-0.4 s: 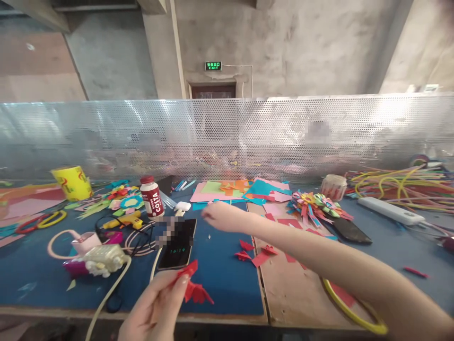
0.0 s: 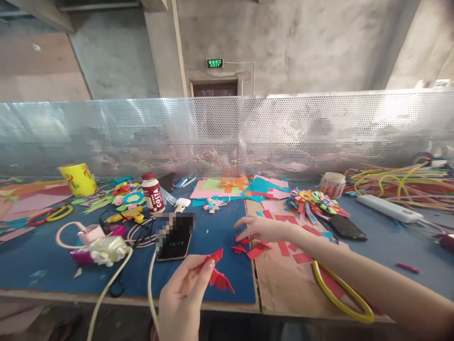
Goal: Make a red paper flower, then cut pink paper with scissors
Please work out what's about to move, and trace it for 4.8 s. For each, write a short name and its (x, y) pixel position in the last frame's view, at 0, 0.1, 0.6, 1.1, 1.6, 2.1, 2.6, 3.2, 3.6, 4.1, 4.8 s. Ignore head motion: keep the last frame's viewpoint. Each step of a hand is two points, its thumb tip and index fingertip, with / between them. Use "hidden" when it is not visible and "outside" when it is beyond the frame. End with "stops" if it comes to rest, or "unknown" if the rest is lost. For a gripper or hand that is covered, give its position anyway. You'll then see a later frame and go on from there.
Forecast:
red paper flower: (218, 270) (217, 273) (220, 267) (225, 262) (230, 259) (236, 257) (237, 257) (236, 252) (242, 249) (246, 251) (246, 250)
left hand: (212, 262)/(207, 261) (213, 262)/(208, 261) (218, 255)/(215, 255) (223, 250)/(221, 250) (228, 246)/(226, 249) (234, 245)/(234, 248) (234, 246)/(233, 248) (231, 241)/(230, 244) (237, 242)/(235, 248) (242, 243)/(240, 249) (241, 242)/(239, 246)
right hand: (255, 236)/(239, 245) (252, 237)/(237, 246) (247, 234)/(241, 241) (242, 239)/(238, 238) (240, 243)/(238, 240) (240, 247)/(238, 248) (243, 239)/(241, 249) (245, 232)/(242, 233) (253, 230)/(253, 210) (251, 232)/(254, 210) (252, 233)/(254, 213)

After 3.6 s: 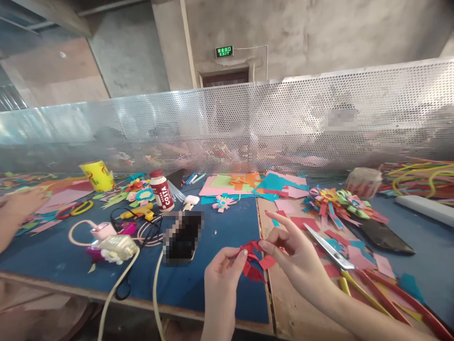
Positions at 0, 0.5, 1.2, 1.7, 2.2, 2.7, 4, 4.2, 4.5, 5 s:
red paper flower: (252, 260) (256, 264) (257, 263) (257, 264) (258, 264) (258, 262) (256, 273) (256, 279) (254, 284) (256, 289)
left hand: (246, 251)/(244, 257) (252, 253)/(250, 260) (251, 252)/(249, 256) (251, 251)/(250, 253) (253, 250)/(252, 251) (252, 250)/(252, 249) (251, 275)/(253, 277) (251, 280)/(253, 279) (257, 291)/(257, 283) (256, 294)/(261, 295)
right hand: (265, 240)/(266, 214) (263, 242)/(267, 215) (264, 244)/(267, 219) (265, 244)/(268, 220) (264, 244)/(268, 221) (263, 243)/(266, 222) (273, 277)/(262, 275) (276, 282)/(263, 275) (277, 288)/(261, 279) (277, 290)/(260, 284)

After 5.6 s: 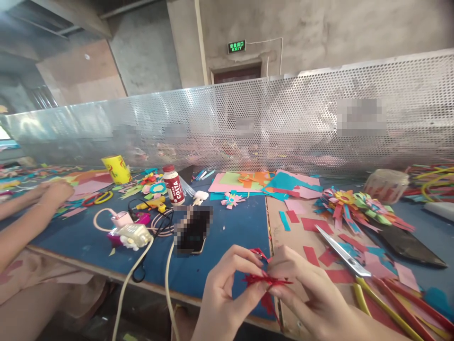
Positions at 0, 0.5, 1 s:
red paper flower: (267, 285) (275, 303) (254, 258)
left hand: (266, 282)/(265, 281) (267, 303)/(270, 306) (252, 257)/(244, 253)
right hand: (276, 289)/(269, 289) (287, 321)/(272, 298) (269, 268)/(264, 270)

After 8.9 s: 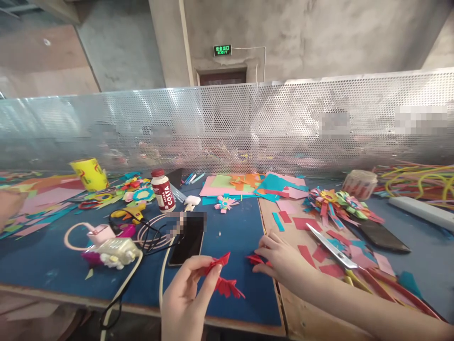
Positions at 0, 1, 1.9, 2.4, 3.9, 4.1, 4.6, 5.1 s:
red paper flower: (223, 276) (235, 269) (248, 271) (249, 272) stops
left hand: (220, 266)/(213, 264) (234, 258)/(230, 259) (248, 258)/(243, 259) stops
right hand: (253, 269)/(256, 259) (260, 253)/(260, 266) (264, 257)/(266, 275) (260, 256)/(257, 270) (259, 260)/(257, 269) (259, 260)/(256, 268) (257, 260)/(258, 271) (258, 259)/(259, 271)

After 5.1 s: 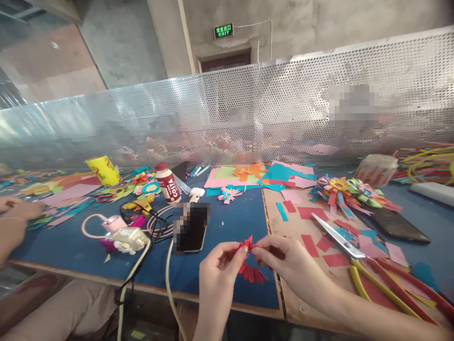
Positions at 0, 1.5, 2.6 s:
right hand: (254, 248)/(255, 260) (254, 250)/(256, 258) (252, 265)/(249, 255)

